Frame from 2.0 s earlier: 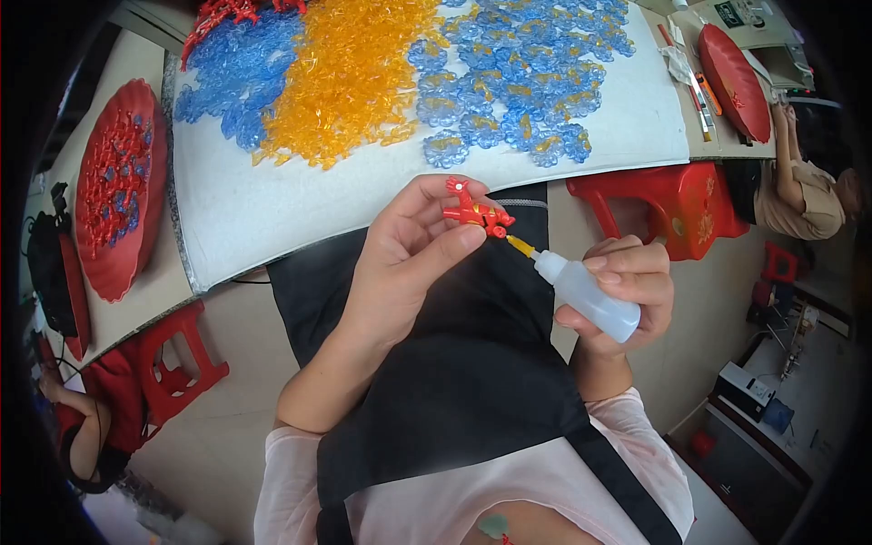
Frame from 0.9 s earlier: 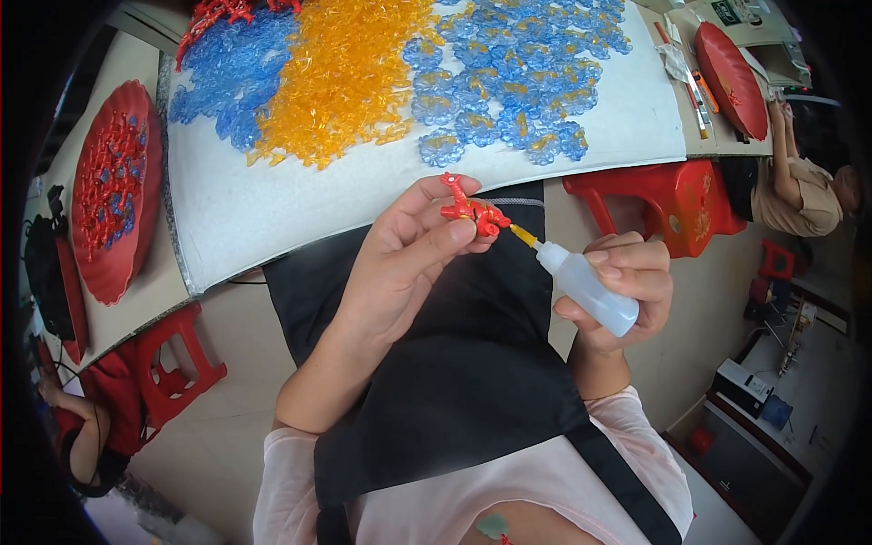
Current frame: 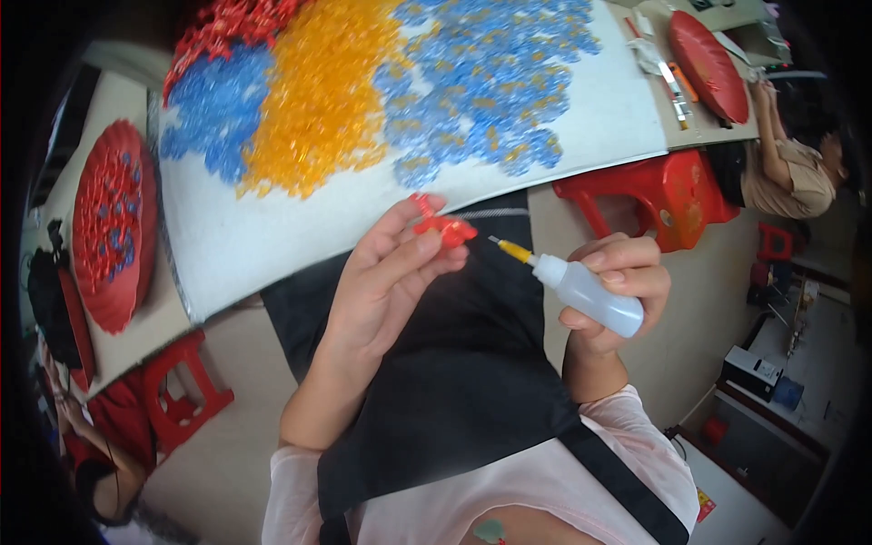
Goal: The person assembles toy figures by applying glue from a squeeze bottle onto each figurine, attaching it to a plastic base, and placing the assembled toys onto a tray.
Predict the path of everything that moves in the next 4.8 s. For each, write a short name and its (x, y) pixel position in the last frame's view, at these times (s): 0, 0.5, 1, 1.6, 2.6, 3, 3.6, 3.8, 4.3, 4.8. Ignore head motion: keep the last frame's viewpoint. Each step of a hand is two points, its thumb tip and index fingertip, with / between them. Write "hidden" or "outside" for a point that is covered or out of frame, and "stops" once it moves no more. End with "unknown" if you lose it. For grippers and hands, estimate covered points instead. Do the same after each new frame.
glue squeeze bottle: (589, 294) (635, 100) (624, 102) (621, 160) (597, 265) (592, 262) (592, 269) (593, 275) (595, 277) (589, 284)
red horse figurine: (444, 228) (404, 216) (408, 211) (424, 220) (479, 242) (484, 243) (485, 245) stops
blue and amber plastic base: hidden hidden (591, 73) (597, 131) (532, 267) (527, 266) (525, 266) (523, 270) (524, 271) (521, 277)
left hand: (433, 236)/(446, 201) (393, 231)/(394, 195) (399, 222)/(398, 189) (415, 232)/(418, 195) (470, 246)/(483, 221) (479, 253)/(488, 229) (482, 254)/(491, 231) (481, 255)/(490, 232) stops
right hand: (537, 323)/(600, 278) (607, 90)/(618, 87) (606, 101)/(601, 79) (601, 150)/(605, 124) (544, 272)/(547, 252) (539, 268)/(540, 248) (536, 268)/(535, 251) (534, 270)/(535, 255) (535, 270)/(530, 251) (535, 277)/(522, 258)

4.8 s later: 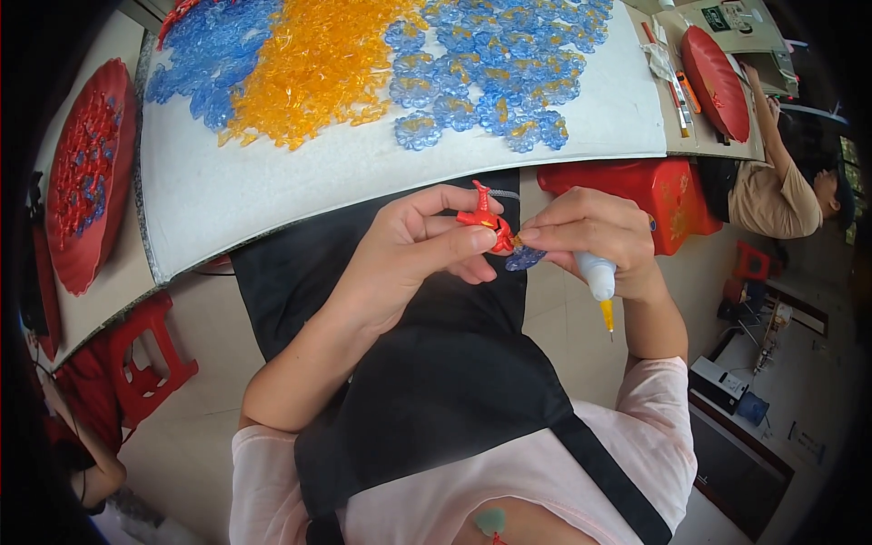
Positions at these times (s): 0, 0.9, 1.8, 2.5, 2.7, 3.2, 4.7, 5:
glue squeeze bottle: (595, 271) (596, 282) (590, 269) (587, 266) (592, 267) (591, 270) (592, 272) (610, 249)
red horse figurine: (489, 223) (495, 234) (499, 227) (501, 230) (505, 233) hidden (508, 221) (521, 214)
blue and amber plastic base: (525, 256) (525, 272) (527, 261) (528, 264) (533, 266) (532, 268) (532, 258) (548, 253)
left hand: (488, 231)/(495, 212) (495, 238)/(502, 222) (508, 247)/(509, 219) (513, 252)/(511, 229) (515, 252)/(511, 230) unknown
right hand: (538, 258)/(530, 236) (542, 270)/(533, 249) (538, 262)/(529, 242) (533, 268)/(526, 243) (538, 271)/(529, 246) (537, 272)/(530, 248) (537, 264)/(534, 240) (545, 258)/(550, 231)

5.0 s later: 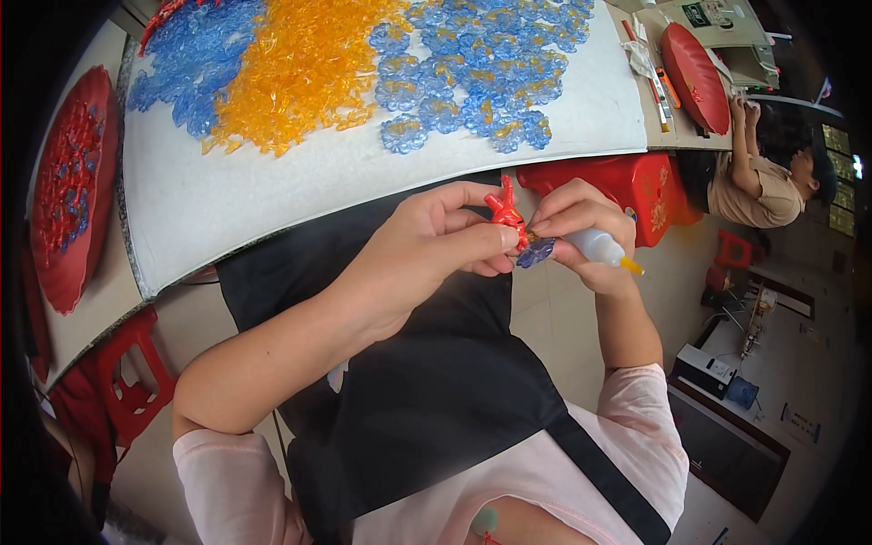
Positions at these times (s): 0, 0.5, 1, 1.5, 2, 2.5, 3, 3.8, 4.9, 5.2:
glue squeeze bottle: (597, 245) (576, 263) (553, 265) (534, 247) (550, 230) (545, 203) (581, 187) (546, 213) (566, 299) (562, 298)
red horse figurine: (508, 214) (490, 210) (465, 203) (185, 221) (85, 203) hidden hidden hidden hidden hidden
blue and amber plastic base: (535, 251) (516, 247) (485, 243) (219, 199) (101, 203) hidden hidden hidden hidden hidden
red horse figurine: hidden hidden hidden hidden hidden hidden hidden (376, 43) (425, 197) (429, 201)
left hand: (516, 237)/(515, 210) (502, 242)/(500, 206) (482, 236)/(487, 201) (205, 245)/(182, 196) (94, 220)/(80, 197) outside outside (381, 36)/(376, 1) (423, 221)/(416, 175) (428, 226)/(422, 179)
right hand: (533, 256)/(537, 230) (519, 253)/(523, 227) (515, 251)/(510, 228) (464, 217)/(468, 185) (498, 209)/(500, 180) (520, 209)/(550, 163) (564, 194)/(574, 166) (531, 229)/(538, 170) (511, 346)/(593, 290) (504, 344)/(588, 290)

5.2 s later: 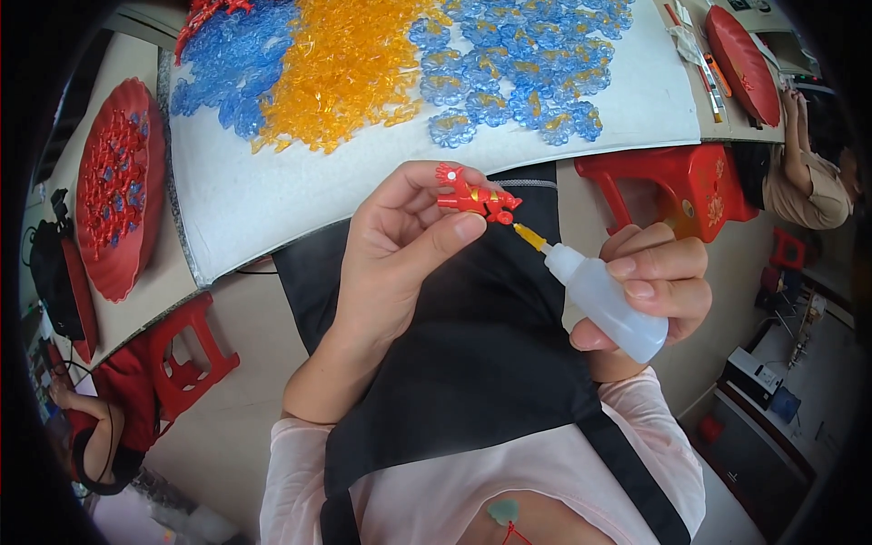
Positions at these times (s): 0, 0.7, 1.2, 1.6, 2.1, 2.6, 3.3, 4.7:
glue squeeze bottle: (606, 300) (612, 294) (609, 279) (685, 146) outside (654, 99) (671, 182) (636, 265)
red horse figurine: (477, 198) (475, 197) (474, 192) (412, 162) (428, 163) (421, 164) (497, 188) (539, 220)
blue and amber plastic base: hidden hidden hidden hidden outside (647, 76) (662, 156) (575, 259)
left hand: (476, 223)/(470, 175) (463, 213)/(473, 178) (455, 201)/(468, 172) (400, 175)/(406, 141) (419, 174)/(421, 145) (421, 177)/(416, 148) (477, 192)/(490, 170) (536, 228)/(546, 211)
right hand: (547, 342)/(631, 293) (550, 335)/(637, 284) (557, 310)/(634, 268) (658, 143)/(679, 125) (634, 3)/outside (647, 103)/(650, 74) (662, 164)/(661, 143) (586, 263)/(588, 246)

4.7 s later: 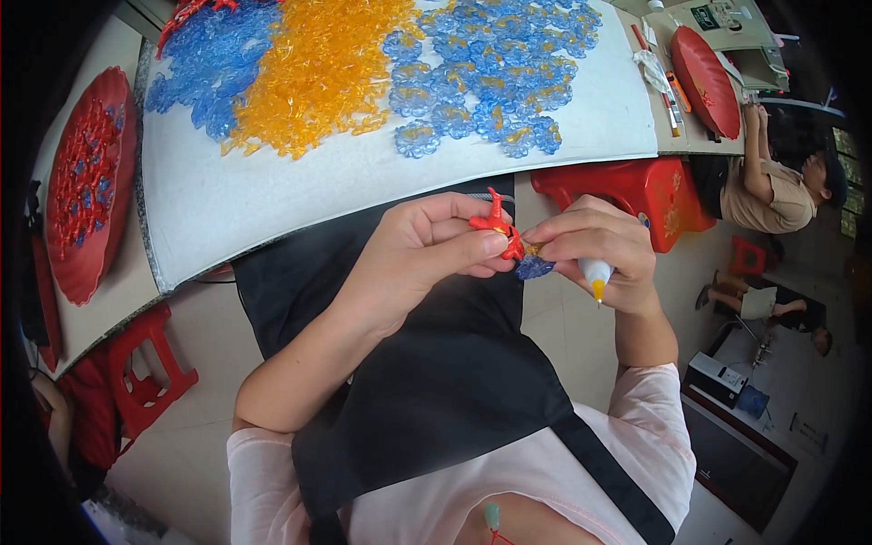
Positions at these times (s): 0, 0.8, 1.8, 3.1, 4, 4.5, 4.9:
glue squeeze bottle: (594, 268) (589, 279) (582, 277) (574, 263) (582, 266) (591, 243) (597, 223)
red horse figurine: (499, 228) (499, 229) (507, 229) (497, 221) (501, 222) (499, 217) (520, 204)
blue and amber plastic base: (534, 264) (531, 267) (530, 262) (520, 256) (526, 260) (535, 246) (543, 234)
left hand: (496, 235)/(506, 219) (496, 239)/(502, 223) (511, 234)/(510, 228) (506, 247)/(506, 220) (516, 249)/(515, 222) (517, 244)/(518, 219) (507, 199)/(518, 202)
right hand: (545, 268)/(547, 252) (545, 267)/(543, 251) (548, 265)/(541, 248) (534, 256)/(528, 241) (540, 260)/(534, 244) unknown

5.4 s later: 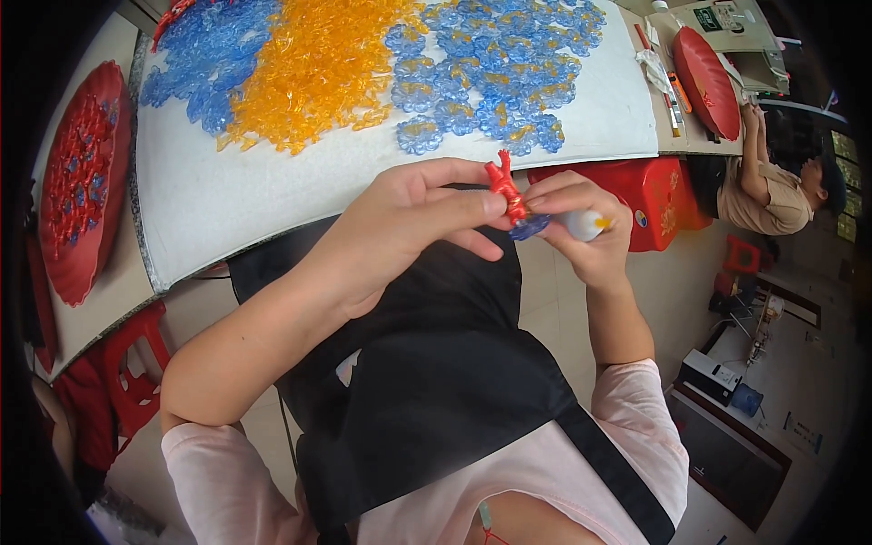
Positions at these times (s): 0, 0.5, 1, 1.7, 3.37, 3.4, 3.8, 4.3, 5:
glue squeeze bottle: (583, 223) (556, 262) (546, 257) (508, 242) (588, 210) (596, 212) (586, 189) (643, 244) (585, 301)
red horse figurine: (505, 189) (485, 195) (466, 203) (408, 188) hidden hidden hidden hidden hidden
blue and amber plastic base: (529, 226) (500, 239) (486, 243) (436, 232) hidden hidden hidden hidden hidden
red horse figurine: hidden hidden hidden hidden outside outside outside (438, 187) (446, 209)
left hand: (490, 192)/(503, 191) (484, 228)/(487, 191) (470, 232)/(470, 202) (417, 228)/(420, 188) outside outside outside (431, 208)/(440, 165) (435, 229)/(443, 181)
right hand: (531, 231)/(536, 205) (512, 243)/(517, 224) (506, 241)/(500, 218) (457, 235)/(445, 211) (550, 203)/(578, 171) (557, 205)/(589, 173) (573, 204)/(578, 157) (649, 274)/(659, 215) (538, 341)/(608, 284)

